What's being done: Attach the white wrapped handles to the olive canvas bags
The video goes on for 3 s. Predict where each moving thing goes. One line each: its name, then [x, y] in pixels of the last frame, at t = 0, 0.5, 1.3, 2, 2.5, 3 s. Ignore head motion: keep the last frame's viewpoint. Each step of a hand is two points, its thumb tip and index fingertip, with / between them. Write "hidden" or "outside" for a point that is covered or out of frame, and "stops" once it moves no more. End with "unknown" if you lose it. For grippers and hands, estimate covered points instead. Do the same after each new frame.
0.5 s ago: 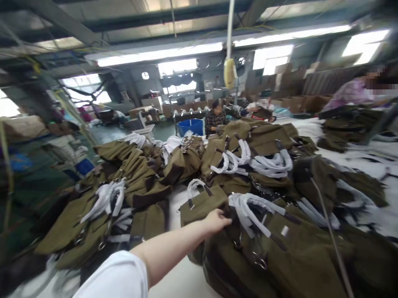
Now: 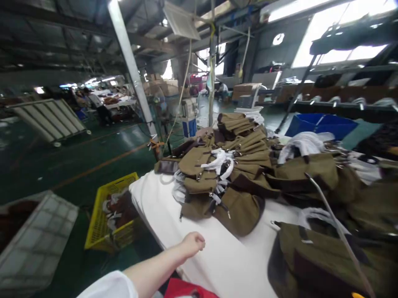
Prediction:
olive canvas bag with wrapped handles: [196, 161] [196, 161] [177, 190] [155, 225] [155, 226] [151, 226]
left hand: [205, 247]/[204, 243] [163, 218]/[161, 218] [141, 176]/[143, 171] [147, 186]/[151, 198] [146, 188]/[150, 201] [147, 190]/[147, 202]

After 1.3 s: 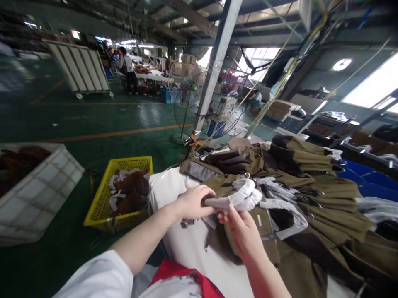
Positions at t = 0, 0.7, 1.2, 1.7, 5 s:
olive canvas bag with wrapped handles: [229, 225] [194, 268] [190, 265] [192, 270] [183, 205]
left hand: [215, 210]/[214, 200] [206, 217]/[205, 235] [204, 219]/[203, 239] [208, 226]/[202, 241] [178, 238]/[185, 227]
right hand: [231, 205]/[228, 213] [215, 276]/[217, 272] [217, 249]/[220, 257] [219, 267]/[212, 263] unknown

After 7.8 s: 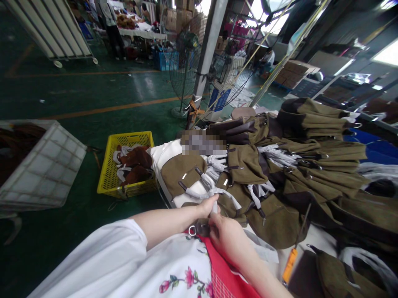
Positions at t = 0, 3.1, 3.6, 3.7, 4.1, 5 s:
orange-handled long tool: [295, 250] hidden hidden hidden [317, 254] [317, 254]
olive canvas bag with wrapped handles: [204, 228] [163, 166] [186, 169] stops
left hand: [216, 192]/[218, 208] [148, 154]/[145, 145] [188, 199]/[193, 180] [192, 200]/[193, 183] [196, 188]/[197, 179] [210, 219]/[211, 218]

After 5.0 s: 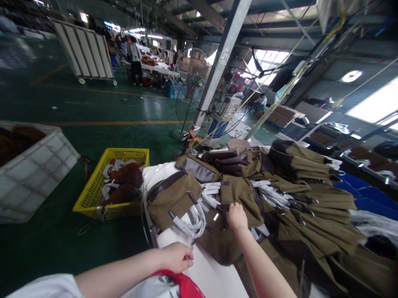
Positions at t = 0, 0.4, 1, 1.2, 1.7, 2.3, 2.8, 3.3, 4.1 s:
olive canvas bag with wrapped handles: [240, 199] [242, 204] [231, 232] [202, 255] [204, 262] [233, 240] [191, 270] [196, 275] [194, 278]
left hand: [191, 266]/[193, 264] [183, 263]/[186, 260] [222, 236]/[217, 222] [227, 226]/[221, 233] [229, 244]/[222, 244] [230, 278]/[235, 254] [228, 258]/[214, 262] [212, 239]/[207, 255] [218, 250]/[208, 269]
right hand: [231, 211]/[230, 209] [223, 207]/[222, 207] [259, 234]/[248, 244] [244, 247]/[230, 248] [249, 273]/[245, 268] [255, 250]/[248, 247] [227, 277]/[219, 270] [196, 293]/[196, 288] [226, 272]/[228, 281]

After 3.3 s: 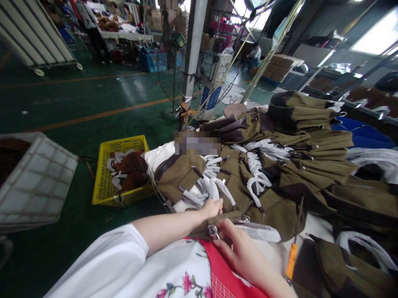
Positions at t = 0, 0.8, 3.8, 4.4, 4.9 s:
orange-handled long tool: [294, 246] [294, 246] hidden hidden [310, 250]
olive canvas bag with wrapped handles: [215, 227] [213, 229] [132, 231] [182, 170] [176, 170]
left hand: [223, 198]/[220, 211] [230, 205]/[223, 220] [99, 257]/[109, 233] [194, 202]/[195, 187] [189, 182]/[189, 182]
right hand: [217, 238]/[216, 235] [239, 219]/[242, 225] unknown

